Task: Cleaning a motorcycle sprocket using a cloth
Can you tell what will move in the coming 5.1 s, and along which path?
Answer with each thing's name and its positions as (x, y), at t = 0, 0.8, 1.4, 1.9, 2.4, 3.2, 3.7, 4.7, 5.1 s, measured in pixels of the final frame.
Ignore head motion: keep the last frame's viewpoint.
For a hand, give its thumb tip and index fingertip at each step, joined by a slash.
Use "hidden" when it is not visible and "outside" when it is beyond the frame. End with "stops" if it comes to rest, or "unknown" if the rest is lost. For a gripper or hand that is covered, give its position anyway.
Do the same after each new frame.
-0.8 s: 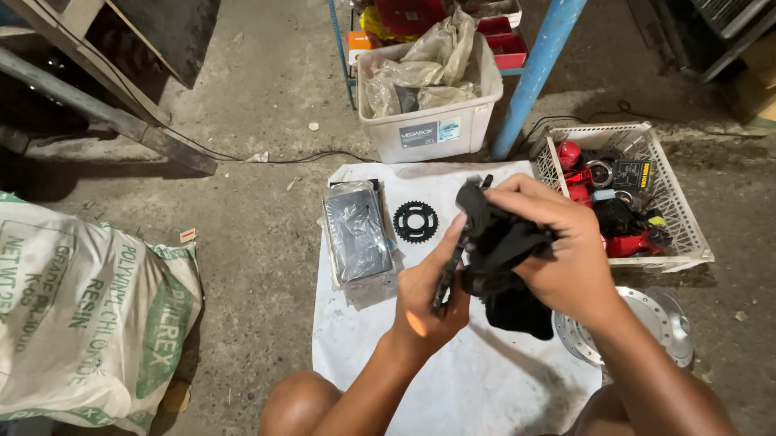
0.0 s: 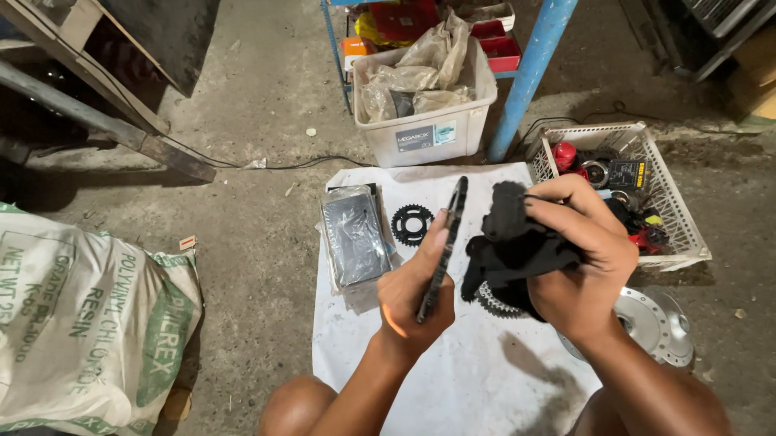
large black sprocket: (443, 248) (416, 228) (408, 230) (400, 204) (464, 218) (458, 233) (460, 234) (424, 211) (424, 218)
black cloth: (517, 248) (532, 248) (497, 253) (498, 258) (443, 232) (586, 185) (486, 231) (465, 231) (455, 231)
left hand: (431, 267)/(443, 234) (418, 251)/(396, 202) (408, 255)/(393, 197) (364, 215)/(370, 179) (445, 231)/(458, 222) (402, 226)/(443, 255) (403, 232)/(440, 263) (401, 226)/(434, 210) (431, 230)/(423, 205)
right hand: (540, 222)/(525, 207) (548, 193)/(547, 190) (475, 196)/(493, 226) (479, 200)/(486, 208) (445, 247)/(429, 194) (585, 181)/(595, 143) (506, 203)/(488, 162) (481, 189)/(496, 187) (450, 266)/(452, 178)

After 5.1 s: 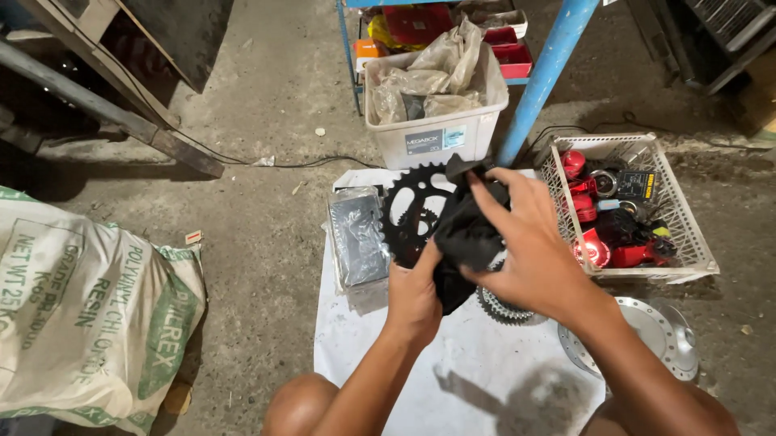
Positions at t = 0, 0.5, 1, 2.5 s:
large black sprocket: (436, 219) (473, 233) (479, 236) (458, 255)
black cloth: (467, 233) (491, 246) (503, 245) (488, 248)
left hand: (444, 231)/(435, 206) (463, 234)/(491, 253) (464, 237)/(474, 285) (412, 228)/(448, 244)
right hand: (460, 268)/(466, 181) (493, 211)/(510, 175) (496, 214)/(523, 166) (472, 238)/(489, 197)

